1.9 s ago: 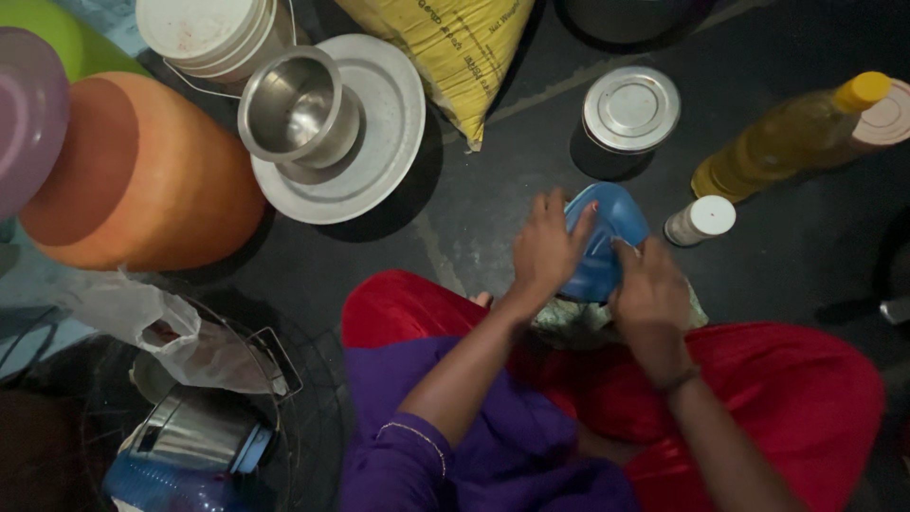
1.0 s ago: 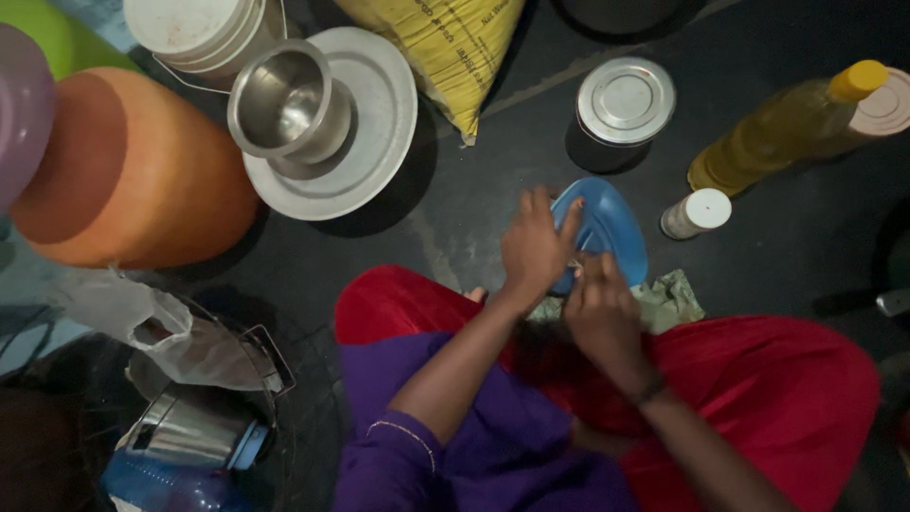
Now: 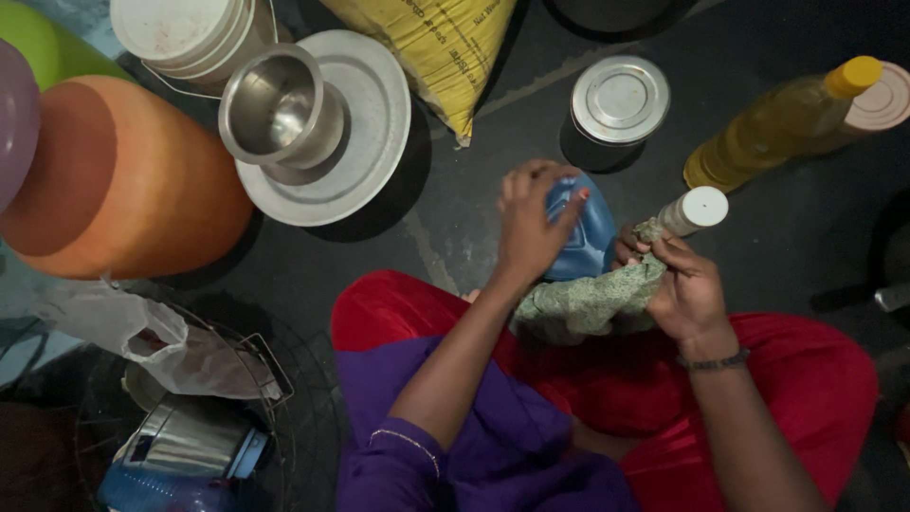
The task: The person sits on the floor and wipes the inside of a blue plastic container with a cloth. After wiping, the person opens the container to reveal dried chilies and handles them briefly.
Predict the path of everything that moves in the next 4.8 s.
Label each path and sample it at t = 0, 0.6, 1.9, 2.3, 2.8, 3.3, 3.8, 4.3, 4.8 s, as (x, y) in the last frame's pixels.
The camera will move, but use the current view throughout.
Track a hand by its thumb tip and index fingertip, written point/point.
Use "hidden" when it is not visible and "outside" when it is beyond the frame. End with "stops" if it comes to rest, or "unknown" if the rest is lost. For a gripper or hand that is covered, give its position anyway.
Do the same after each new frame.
blue-lidded plastic container: (574, 229) (545, 223) (545, 223) (545, 223) (561, 229) (578, 237) (584, 241) stops
green patterned cloth: (594, 299) (596, 300) (592, 282) (611, 293) (581, 310) (582, 316) (584, 319) (576, 326) (569, 327)
left hand: (584, 198)/(571, 175) (616, 235)/(610, 223) (588, 213)/(576, 207) (594, 220)/(594, 210) (555, 202)/(533, 190) (587, 212)/(562, 192) stops
right hand: (661, 236)/(651, 249) (650, 233)/(635, 226) (633, 255)/(635, 247) (738, 219)/(720, 238) (602, 257)/(594, 233) (629, 263)/(596, 225) (636, 277)/(615, 252) (604, 267)/(602, 234) (589, 277)/(586, 244)

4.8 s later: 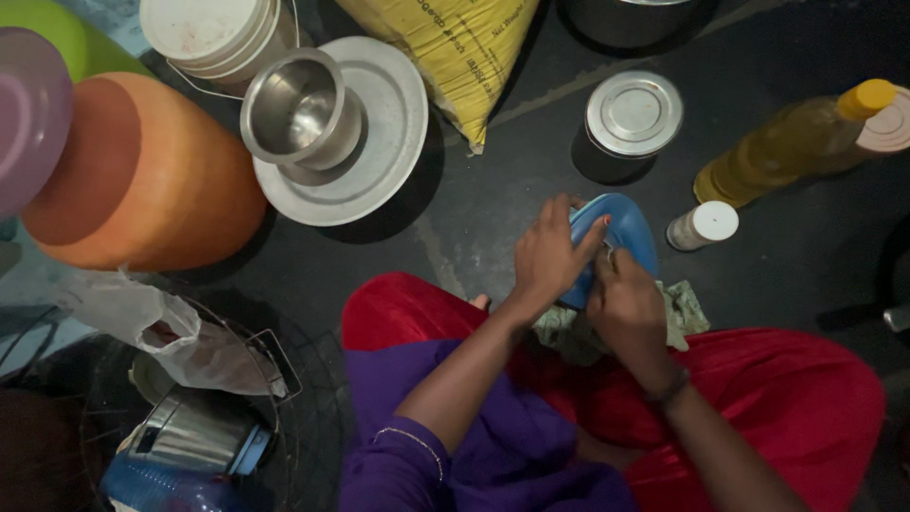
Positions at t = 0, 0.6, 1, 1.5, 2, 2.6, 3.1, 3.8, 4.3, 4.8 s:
blue-lidded plastic container: (607, 249) (605, 254) (604, 250) (604, 253) (609, 251) (610, 253) (595, 235) (570, 229) (570, 229) (590, 231)
green patterned cloth: (580, 333) (585, 334) (593, 329) (589, 334) (587, 333) (585, 337) (590, 321) (611, 306) (623, 297) (595, 313)
left hand: (605, 223)/(579, 206) (605, 221)/(577, 204) (610, 219)/(582, 201) (613, 223)/(585, 202) (608, 217)/(580, 199) (608, 225)/(582, 206) (581, 202)/(557, 191) (638, 254)/(637, 246) (629, 254)/(619, 236) (581, 212)/(550, 199)
right hand: (601, 284)/(599, 252) (624, 308)/(627, 297) (639, 267)/(626, 239) (626, 281)/(632, 269) (617, 297)/(621, 291) (589, 297)/(590, 300) (616, 277)/(609, 268) (658, 240)/(656, 241) (701, 248)/(685, 234) (624, 255)/(632, 229)

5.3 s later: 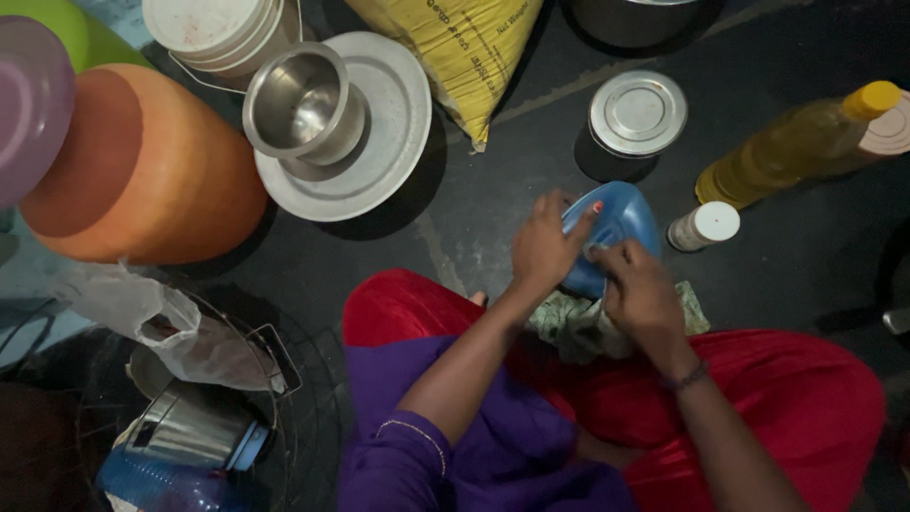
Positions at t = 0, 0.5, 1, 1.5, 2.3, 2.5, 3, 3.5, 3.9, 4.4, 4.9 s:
left hand: (596, 210)/(570, 203) (606, 212)/(581, 201) (604, 209)/(575, 201) (612, 215)/(584, 201) (603, 208)/(574, 198) (605, 210)/(578, 201) (611, 217)/(580, 198) (610, 217)/(584, 202) (618, 218)/(589, 204) stops
right hand: (614, 281)/(591, 253) (643, 267)/(630, 229) (638, 275)/(634, 244) (636, 269)/(634, 236) (616, 292)/(616, 265) (604, 287)/(598, 256) (620, 267)/(617, 243) (609, 292)/(596, 268) (633, 298)/(629, 280) (633, 278)/(622, 242) (641, 281)/(642, 241)

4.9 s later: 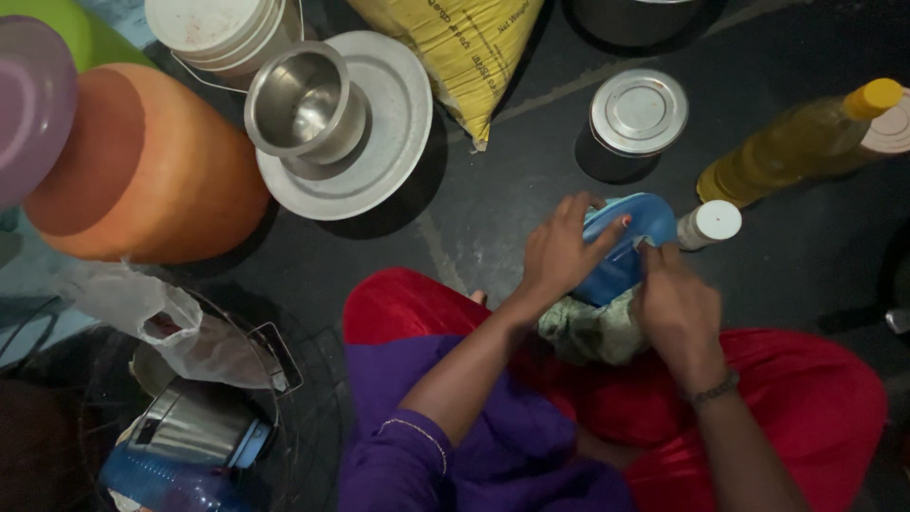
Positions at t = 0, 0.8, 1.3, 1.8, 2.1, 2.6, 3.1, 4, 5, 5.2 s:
right hand: (644, 281)/(645, 242) (639, 307)/(640, 305) (613, 297)/(608, 280) (619, 277)/(610, 253) (611, 296)/(600, 265) (650, 292)/(645, 268) (649, 278)/(640, 241) (637, 296)/(633, 278) (602, 295)/(596, 274) (610, 302)/(601, 273)

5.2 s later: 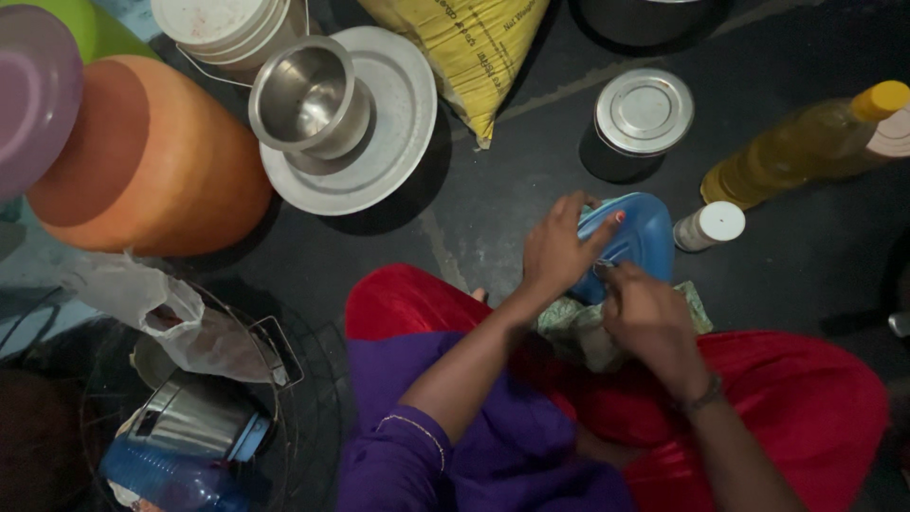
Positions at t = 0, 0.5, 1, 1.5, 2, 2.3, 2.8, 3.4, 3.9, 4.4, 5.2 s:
right hand: (613, 302)/(605, 273) (638, 309)/(645, 289) (639, 260)/(640, 242) (635, 283)/(638, 262) (625, 299)/(631, 287) (628, 283)/(628, 276) (631, 270)/(630, 256) (623, 291)/(619, 268) (657, 269)/(653, 253) (648, 270)/(646, 244) (634, 294)/(639, 285)

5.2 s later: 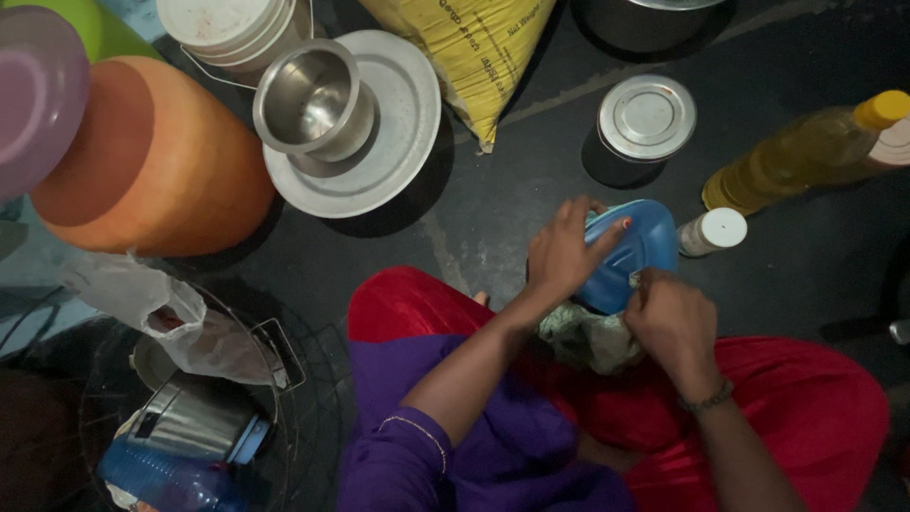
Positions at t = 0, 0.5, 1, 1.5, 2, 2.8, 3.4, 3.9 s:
right hand: (636, 296)/(640, 287) (644, 270)/(646, 254) (623, 277)/(622, 260) (622, 308)/(613, 286) (641, 286)/(631, 251) (637, 312)/(642, 298) (621, 283)/(618, 268) (614, 289)/(605, 268)

